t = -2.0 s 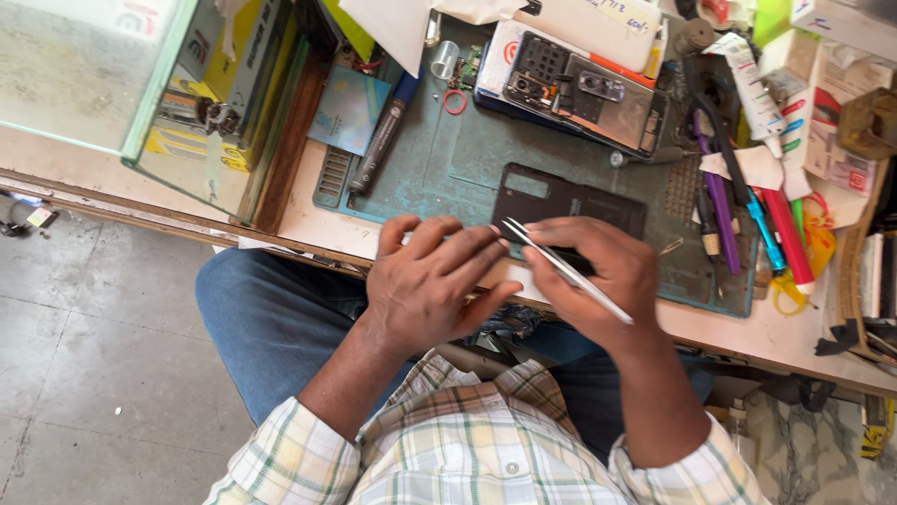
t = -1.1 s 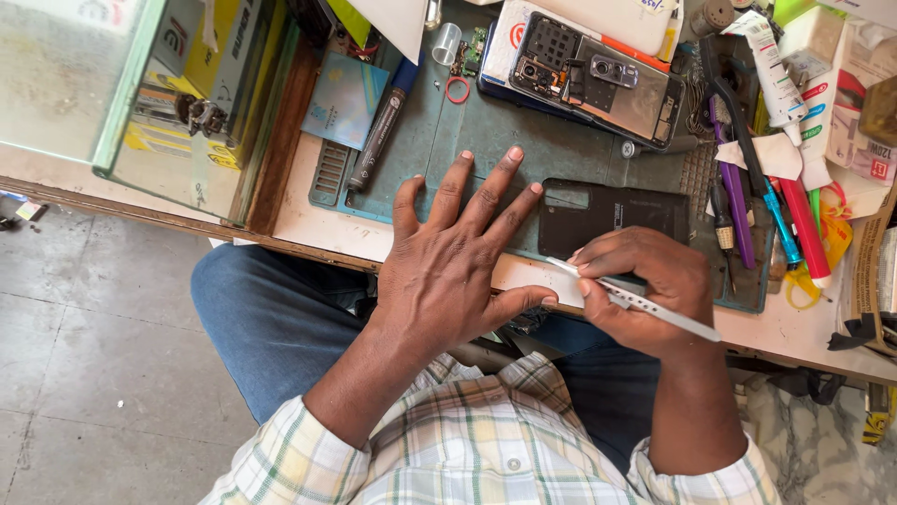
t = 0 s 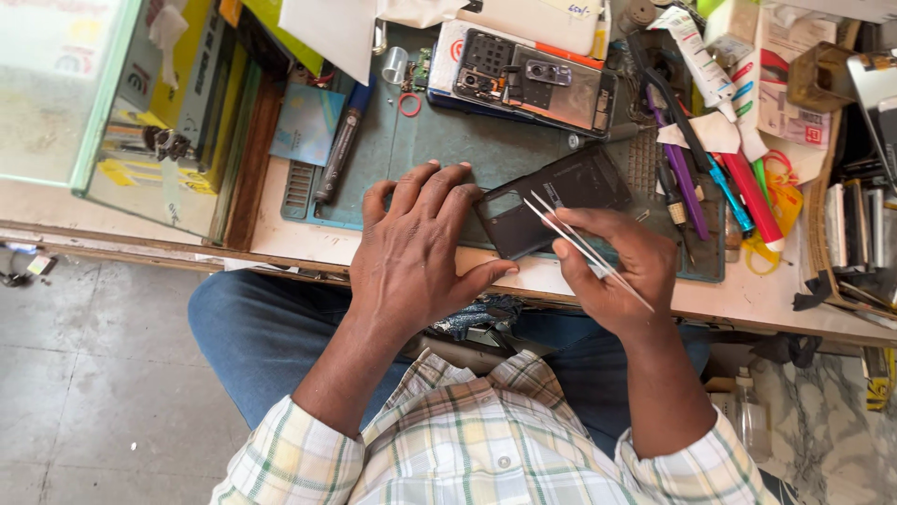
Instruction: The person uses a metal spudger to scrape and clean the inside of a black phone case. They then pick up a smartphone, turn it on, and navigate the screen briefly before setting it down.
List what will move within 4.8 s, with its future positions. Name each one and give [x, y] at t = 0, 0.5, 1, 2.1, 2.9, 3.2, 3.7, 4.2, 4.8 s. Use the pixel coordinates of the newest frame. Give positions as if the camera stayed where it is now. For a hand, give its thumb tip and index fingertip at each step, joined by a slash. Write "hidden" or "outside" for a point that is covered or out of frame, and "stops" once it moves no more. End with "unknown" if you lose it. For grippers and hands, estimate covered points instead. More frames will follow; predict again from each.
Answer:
metal tweezers with flat spudger end: [589, 252] [565, 280] [588, 257] [754, 185] [690, 262] [685, 272] [737, 213] [754, 213] [746, 210]
black phone back cover: [552, 201] [547, 190] [582, 174] [583, 190] [603, 188] [604, 187] [604, 186] [599, 186] [584, 186]
black-handled screwdriver with tape band: [673, 201] [673, 201] [673, 201] [673, 201] [612, 251] [650, 220] [718, 165] [726, 180] hidden
left hand: [515, 272]/[468, 187] [507, 257]/[476, 173] [521, 260]/[494, 165] [514, 253]/[485, 167] [512, 248]/[490, 165] [512, 247]/[489, 165] [510, 248]/[487, 166] [510, 249]/[486, 167] [512, 247]/[480, 163]
right hand: [557, 241]/[565, 213] [532, 260]/[537, 249] [555, 240]/[569, 223] [709, 174]/[730, 161] [644, 254]/[665, 226] [643, 259]/[662, 241] [719, 188]/[726, 181] [714, 196]/[727, 196] [751, 224]/[758, 187]

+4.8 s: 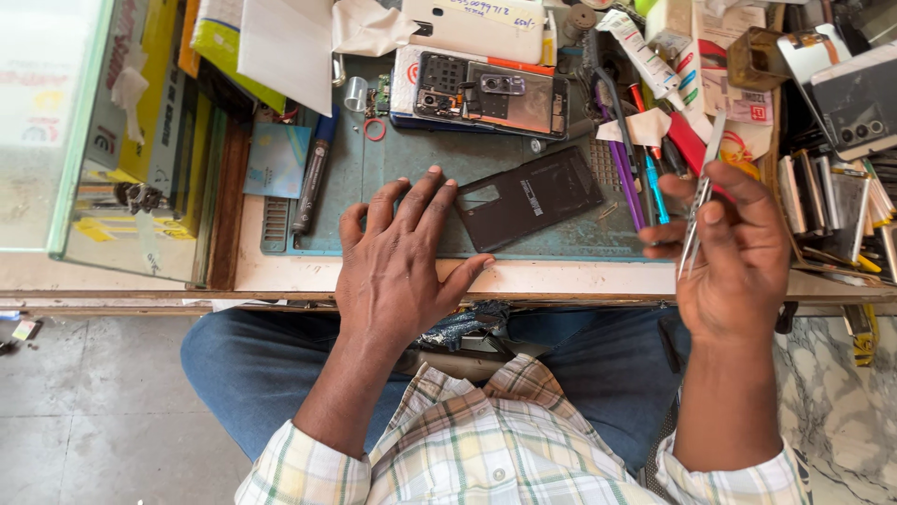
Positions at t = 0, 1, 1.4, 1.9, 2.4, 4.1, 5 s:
metal tweezers with flat spudger end: [702, 194] [530, 284] [530, 287] [521, 287] [525, 286] hidden [541, 181]
black phone back cover: [528, 199] [523, 197] [520, 198] [524, 197] [523, 198] [486, 198] [491, 197]
left hand: [486, 258]/[444, 181] [484, 269]/[443, 186] [482, 263]/[442, 187] [481, 268]/[443, 190] [483, 264]/[443, 188] [496, 243]/[461, 163] [497, 246]/[457, 162]
right hand: [708, 207]/[710, 170] [507, 279]/[501, 254] [510, 280]/[503, 261] stops

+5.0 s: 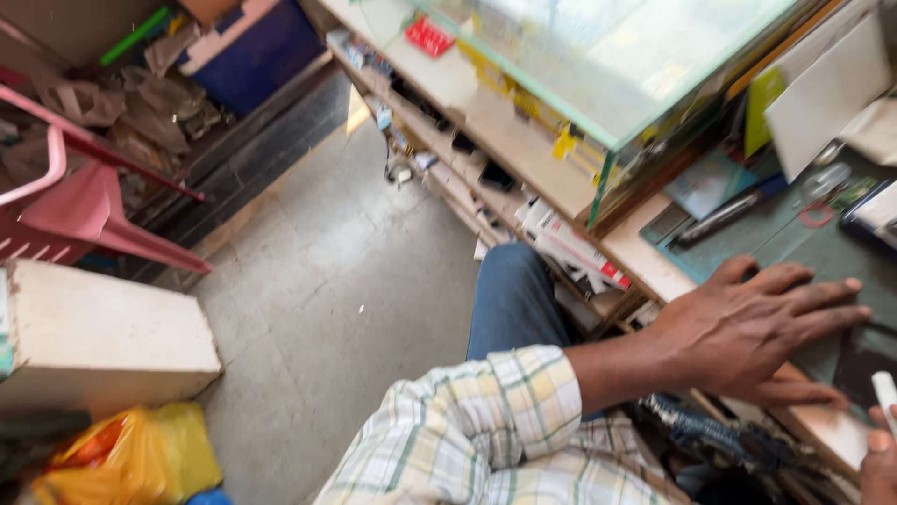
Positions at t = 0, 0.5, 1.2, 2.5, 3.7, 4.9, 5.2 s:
metal tweezers with flat spudger end: [889, 403] [883, 403] outside [845, 457] [838, 443] [875, 439] outside
black phone back cover: [869, 365] [873, 360] outside outside outside outside outside
left hand: [827, 406]/[859, 308] [823, 400]/[853, 306] [844, 420]/[877, 321] [791, 397]/[812, 307] [794, 394]/[813, 309] [804, 390]/[832, 303] [827, 389]/[850, 304]
right hand: [871, 415]/[887, 398] [864, 425]/[884, 412] [879, 450]/outside [812, 418]/[830, 406] [804, 408]/[823, 397] [829, 401]/[846, 385] [855, 393]/[878, 378]

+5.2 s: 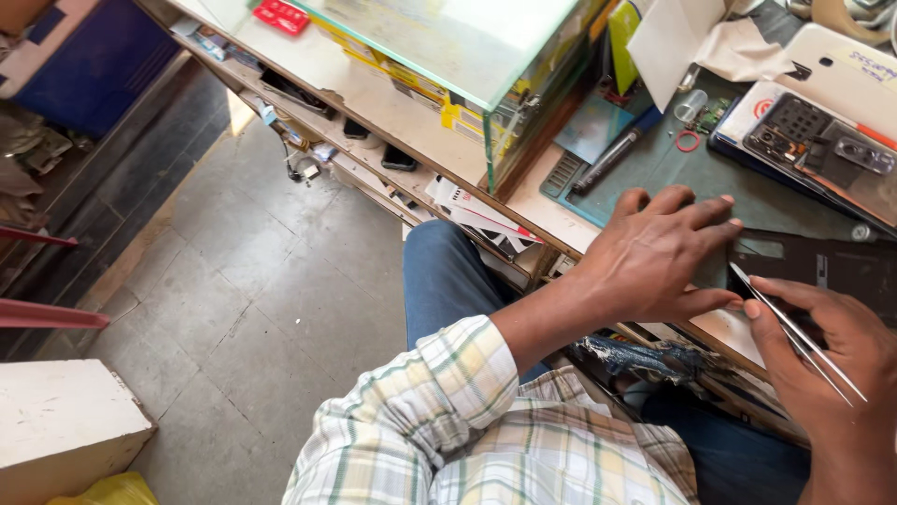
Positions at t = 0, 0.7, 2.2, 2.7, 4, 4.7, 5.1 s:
metal tweezers with flat spudger end: [795, 332] [810, 342] [831, 371] [834, 372] outside hidden hidden
left hand: [726, 304]/[732, 222] [722, 272]/[712, 267] [394, 151]/[374, 128] [398, 156]/[373, 132] [775, 410]/[802, 289] [876, 403]/outside [878, 378]/outside
right hand: [749, 302]/[765, 284] [765, 302]/[779, 293] [805, 337]/[789, 321] [805, 331]/[793, 320] outside outside outside

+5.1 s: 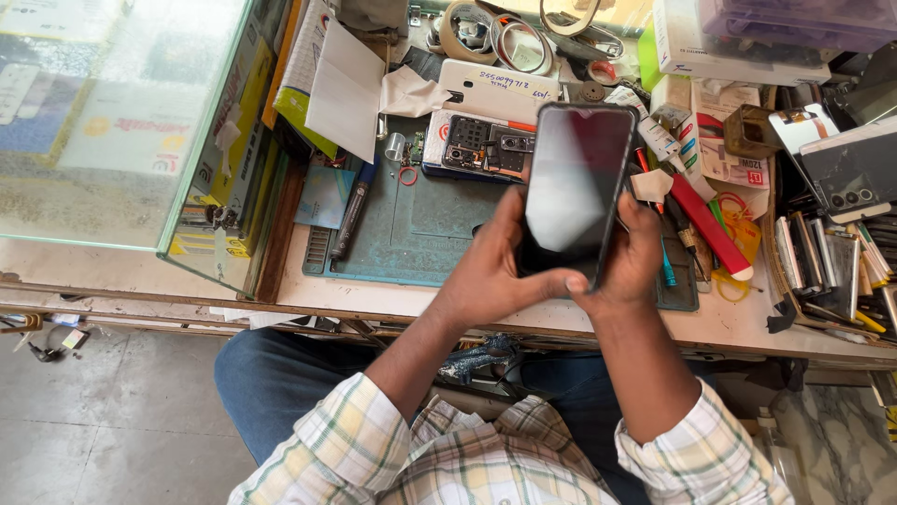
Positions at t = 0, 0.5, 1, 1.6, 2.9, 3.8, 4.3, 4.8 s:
smartphone in black case: [576, 196] [549, 155] [537, 173] [521, 166] [521, 166] [518, 169] [448, 160] [301, 413]
left hand: [582, 287]/[554, 179] [566, 238]/[530, 145] [554, 249]/[516, 164] [495, 222]/[499, 168] [511, 224]/[500, 174] [510, 222]/[495, 167] [421, 169]/[447, 160] [247, 482]/[318, 407]
right hand: [630, 192]/[585, 162] [609, 147]/[541, 133] [594, 148]/[534, 144] [530, 195]/[540, 123] [548, 180]/[545, 126] [556, 171]/[548, 125] [581, 160]/[570, 113] [551, 169]/[549, 117]

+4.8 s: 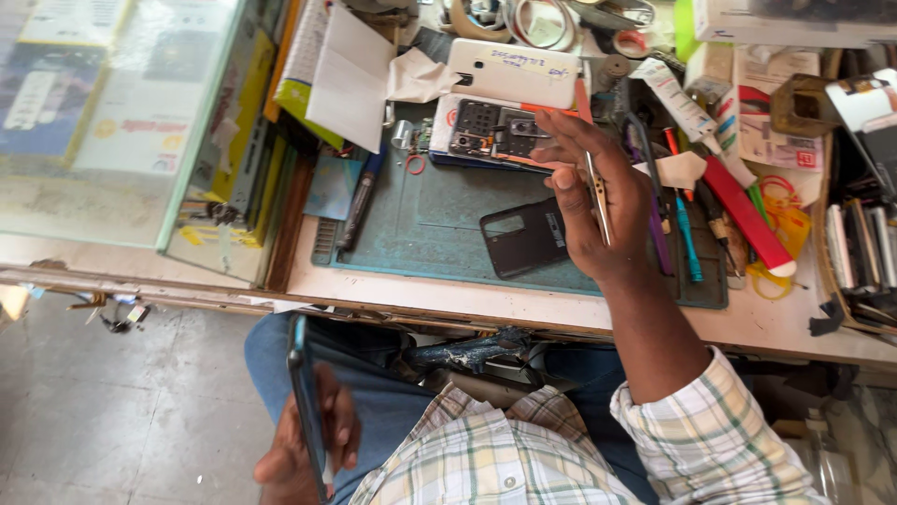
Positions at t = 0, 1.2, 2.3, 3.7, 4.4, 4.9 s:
metal tweezers with flat spudger end: [596, 182] [592, 139] [600, 148] [618, 149] [596, 155] [601, 157]
smartphone in black case: [308, 404] [32, 391] hidden outside outside [76, 263]
left hand: [252, 469]/[326, 398] outside/[18, 328] outside outside unknown
right hand: [557, 174]/[560, 114] [555, 151]/[552, 104] [565, 141]/[561, 111] [576, 137]/[571, 116] [559, 147]/[555, 127] [560, 152]/[558, 133]

